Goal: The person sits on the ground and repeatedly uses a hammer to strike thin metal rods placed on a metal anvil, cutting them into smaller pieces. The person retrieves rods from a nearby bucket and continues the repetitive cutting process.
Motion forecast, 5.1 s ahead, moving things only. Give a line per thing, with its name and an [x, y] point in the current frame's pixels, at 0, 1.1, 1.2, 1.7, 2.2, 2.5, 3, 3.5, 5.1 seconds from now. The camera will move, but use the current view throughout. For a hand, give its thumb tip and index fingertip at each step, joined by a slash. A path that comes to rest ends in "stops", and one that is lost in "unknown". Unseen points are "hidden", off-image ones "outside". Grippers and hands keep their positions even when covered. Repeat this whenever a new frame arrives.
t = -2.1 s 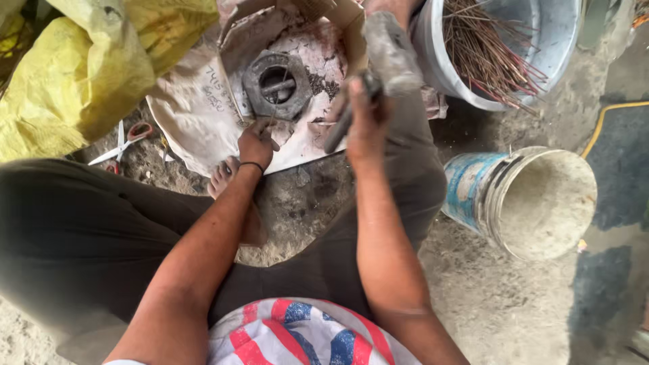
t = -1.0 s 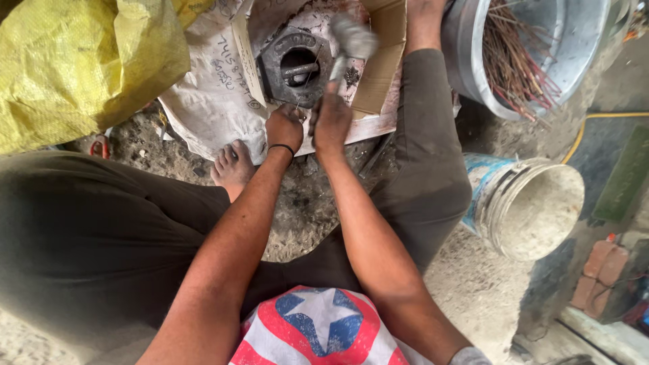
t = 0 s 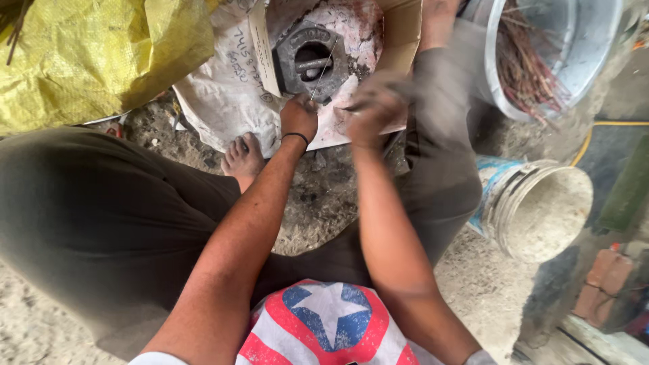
metal hammer: [411, 101] [442, 122] [448, 125] [424, 133] [451, 141] [371, 149] [404, 135] [410, 129] [397, 125]
thin metal rod: hidden hidden hidden hidden hidden hidden [493, 72] [302, 90] [303, 87]
left hand: [312, 100]/[313, 100] outside outside [226, 9]/outside [517, 93]/[517, 88] [506, 112]/[493, 95] [439, 81]/[436, 81] [285, 133]/[291, 131] [290, 132]/[285, 131]
right hand: [380, 73]/[360, 84] [407, 124]/[413, 140] [412, 128]/[419, 149] [412, 122]/[411, 128] [433, 115]/[428, 116] [426, 124]/[419, 127] [430, 105]/[422, 123] [430, 99]/[421, 118] [404, 94]/[401, 115]

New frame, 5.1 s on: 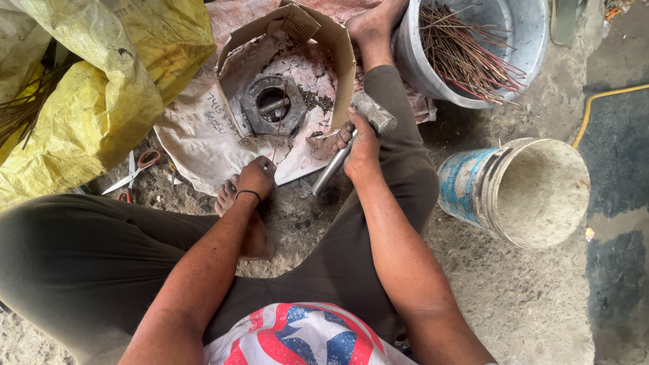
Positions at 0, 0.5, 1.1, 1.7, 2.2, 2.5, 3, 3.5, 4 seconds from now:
metal hammer: [353, 137] [353, 136] [353, 136] [354, 135] [346, 130] [316, 136] [314, 104] [287, 105] [306, 90]
right hand: [350, 110]/[354, 127] [351, 109]/[354, 126] [351, 110]/[354, 125] [351, 109]/[354, 124] [335, 120]/[337, 126] [302, 144]/[303, 146] [306, 130]/[302, 148] [279, 113]/[278, 143] [282, 105]/[282, 124]

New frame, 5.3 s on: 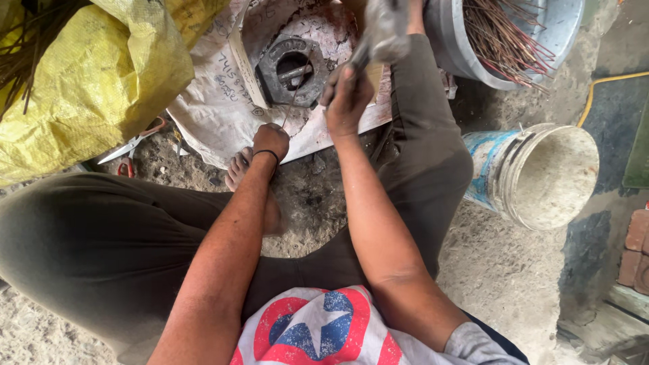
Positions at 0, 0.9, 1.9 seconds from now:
metal hammer: [367, 46] [339, 55] [426, 66]
right hand: [348, 68]/[331, 80] [327, 71]/[317, 101] [417, 95]/[389, 116]

